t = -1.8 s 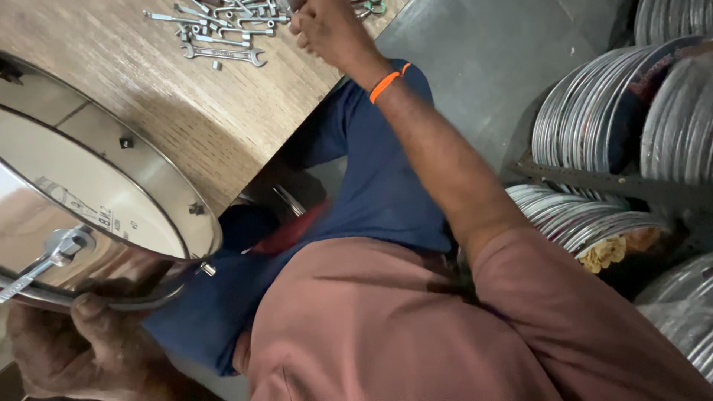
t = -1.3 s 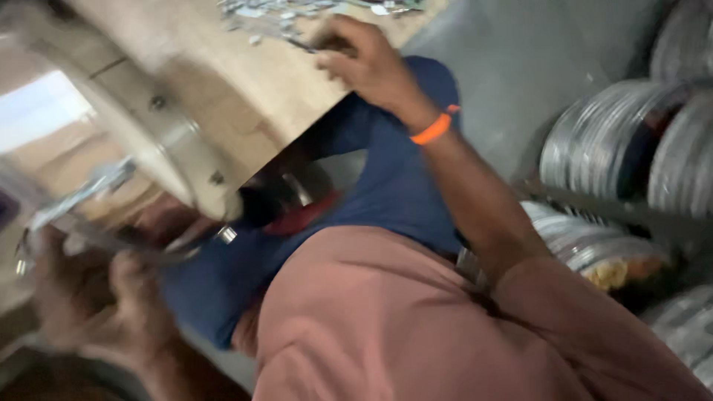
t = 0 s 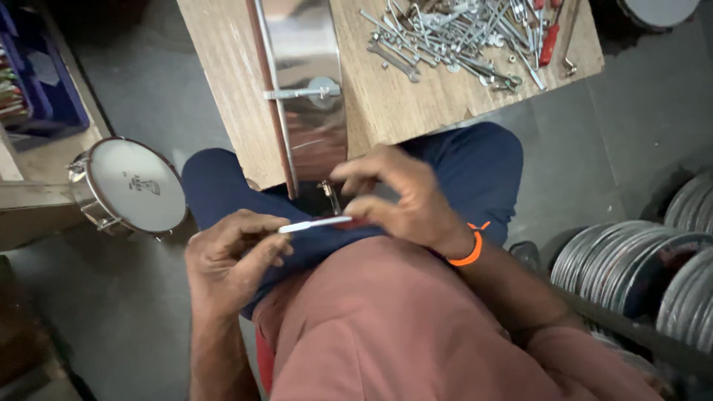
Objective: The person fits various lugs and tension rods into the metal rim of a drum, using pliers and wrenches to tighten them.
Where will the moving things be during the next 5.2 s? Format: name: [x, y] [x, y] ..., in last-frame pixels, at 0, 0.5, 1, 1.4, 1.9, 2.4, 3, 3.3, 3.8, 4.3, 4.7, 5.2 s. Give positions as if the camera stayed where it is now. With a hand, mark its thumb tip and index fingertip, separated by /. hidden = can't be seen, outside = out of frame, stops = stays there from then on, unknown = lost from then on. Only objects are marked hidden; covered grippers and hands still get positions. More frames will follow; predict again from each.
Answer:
chrome drum shell with rim: [303, 84] [306, 80] [303, 71] [293, 79] [291, 72] [296, 79] [288, 82] [280, 54] [277, 63] [286, 68] [284, 76] [285, 79]
hooked steel tension rod: [315, 224] [225, 193] [211, 107] [245, 49] [247, 66] [282, 53] [282, 52] [275, 43] [263, 39] [279, 49] [275, 26] [275, 32]
small steel nut: [384, 66] [384, 66] [384, 66] [384, 66] [384, 66] [384, 66] [384, 66] [384, 66] [387, 58] [390, 49] hidden hidden
left hand: [281, 236]/[279, 224] [199, 210]/[193, 199] [180, 138]/[175, 124] [208, 68]/[203, 54] [209, 77]/[205, 62] [243, 75]/[236, 53] [258, 89]/[244, 41] [259, 79]/[223, 41] [250, 76]/[218, 42] [253, 86]/[219, 39] [252, 70]/[219, 22] [252, 72]/[220, 31]
right hand: [353, 199]/[351, 176] outside [336, 54]/[326, 5] [343, 106]/[329, 64] [347, 103]/[332, 66] [345, 102]/[332, 63] [331, 118]/[324, 71] [326, 119]/[321, 76] [389, 62]/[384, 48] [398, 40]/[397, 36] [372, 107]/[371, 84] [344, 116]/[342, 103]

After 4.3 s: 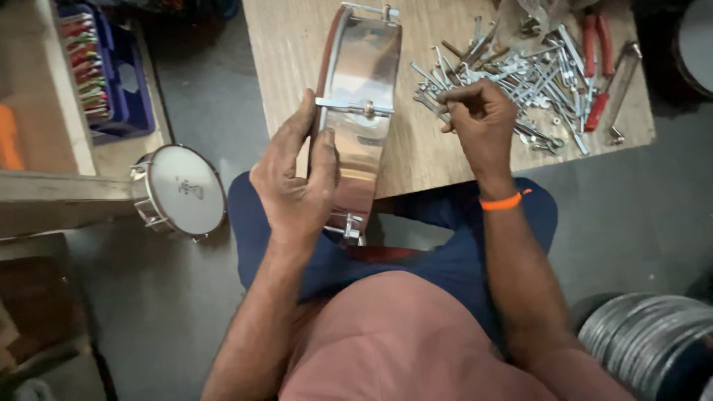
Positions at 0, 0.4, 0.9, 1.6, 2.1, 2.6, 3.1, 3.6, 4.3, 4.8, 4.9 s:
chrome drum shell with rim: [356, 123] [354, 129] [354, 131] [356, 133] [363, 139] [370, 135] [368, 141] [370, 141] [374, 138] [376, 135] [375, 132]
hooked steel tension rod: [353, 107] [355, 90] [353, 93] [356, 101] [362, 102] [366, 107] [366, 113] [368, 116] [375, 113] stops
small steel nut: [442, 107] hidden hidden [425, 105] [410, 105] [409, 109] [407, 114] [407, 119] [421, 112] [416, 108] [412, 105]
left hand: [325, 134]/[307, 94] [328, 121]/[311, 84] [327, 122]/[310, 89] [336, 132]/[313, 95] [338, 131]/[317, 93] [338, 137]/[317, 100] [341, 141]/[323, 107] [341, 142]/[325, 108] [350, 139]/[332, 103] stops
right hand: [451, 102]/[451, 99] [417, 156]/[420, 136] [389, 159]/[389, 147] [434, 109]/[430, 108] [421, 106]/[422, 94] [415, 113]/[416, 100] [405, 113]/[415, 105] [405, 116]/[415, 107] [430, 111]/[439, 105] [458, 118]/[426, 101] [461, 115]/[424, 96]

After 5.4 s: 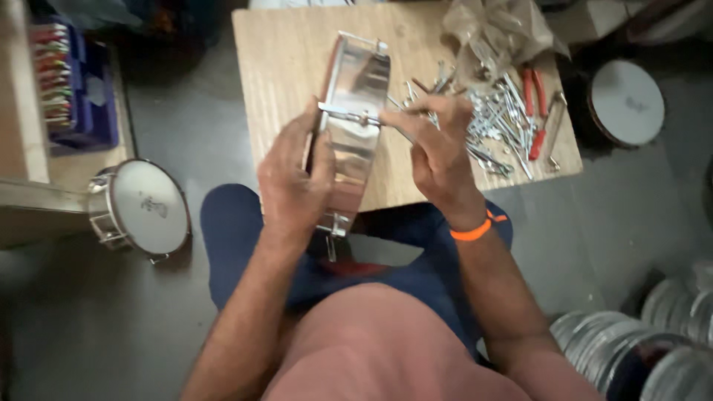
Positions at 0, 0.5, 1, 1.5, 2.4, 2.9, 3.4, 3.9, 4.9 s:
hooked steel tension rod: [349, 114] [350, 115] [351, 113] [355, 110] [349, 111] [348, 111] [349, 110] [344, 108] [365, 113]
left hand: [325, 137]/[313, 103] [322, 133]/[313, 99] [322, 132]/[312, 98] [326, 131]/[316, 98] [326, 133]/[315, 101] [323, 133]/[313, 98] [325, 130]/[313, 100] [322, 127]/[312, 99] [339, 135]/[324, 103]
right hand: [427, 136]/[396, 109] [435, 141]/[400, 110] [422, 125]/[406, 84] [371, 118]/[395, 101] [372, 122]/[395, 113] [375, 127]/[391, 114] [376, 123]/[388, 113] [375, 124]/[383, 107] [384, 195]/[385, 166]

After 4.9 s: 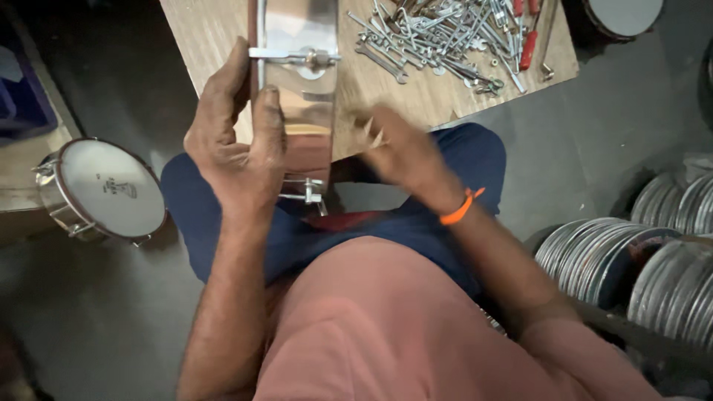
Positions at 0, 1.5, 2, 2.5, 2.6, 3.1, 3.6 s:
chrome drum shell with rim: [295, 89] [300, 94] [262, 78] [248, 74] [245, 75] [274, 81] [284, 74]
hooked steel tension rod: [293, 56] [316, 183] [296, 179] [273, 176] [272, 180] [319, 215] [333, 208]
small steel nut: [322, 59] [334, 174] [317, 173] [297, 170] [296, 173] [339, 211] [351, 204]
left hand: [268, 92]/[236, 55] [283, 124]/[257, 87] [230, 98]/[199, 54] [199, 83]/[193, 64] [198, 79]/[191, 74] [277, 172]/[228, 131] [295, 168]/[232, 135]
right hand: [350, 149]/[344, 115] [326, 11]/[301, 1] [327, 149]/[322, 149] [419, 87]/[421, 79] [416, 83]/[420, 73] [399, 87]/[400, 69] [392, 60]/[396, 50]

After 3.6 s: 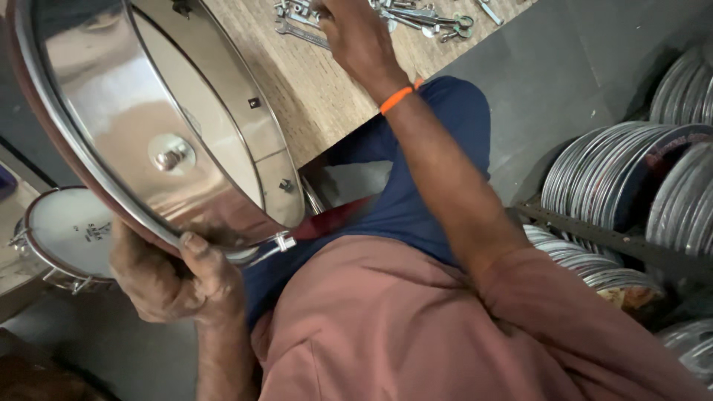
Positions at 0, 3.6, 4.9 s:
chrome drum shell with rim: [156, 123] [274, 63] [222, 81]
hooked steel tension rod: [269, 253] [351, 205] [318, 218]
small steel nut: [289, 242] [370, 193] [338, 204]
left hand: [199, 236]/[128, 206] [260, 189]/[183, 177] [184, 212]/[183, 194]
right hand: [328, 23]/[329, 9] outside [231, 167]/[229, 138]

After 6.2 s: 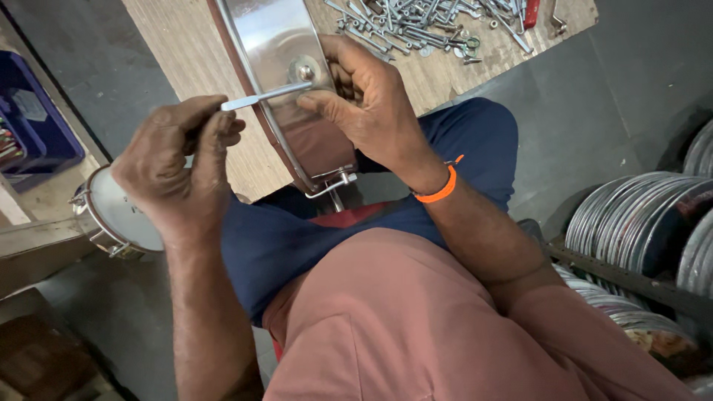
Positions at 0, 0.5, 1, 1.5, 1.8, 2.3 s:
chrome drum shell with rim: [287, 84] [282, 87] [278, 88] [268, 83] [261, 87] [212, 85]
hooked steel tension rod: [330, 188] [328, 188] [330, 187] [320, 189] [311, 194] [257, 214]
hooked steel tension rod: [265, 96] [281, 80] [277, 80] [267, 77] [261, 78] [178, 81]
small steel nut: [351, 177] [349, 178] [350, 177] [323, 189] [308, 196] [283, 207]
left hand: [225, 103]/[220, 102] [239, 100]/[235, 99] [262, 129]/[224, 97] [224, 94]/[220, 94] [213, 99]/[218, 105] [169, 114]/[143, 110]
right hand: [302, 102]/[300, 50] [296, 105]/[299, 50] [294, 96]/[296, 39] [292, 93]/[290, 42] [282, 91]/[281, 45] [290, 122]/[271, 88]

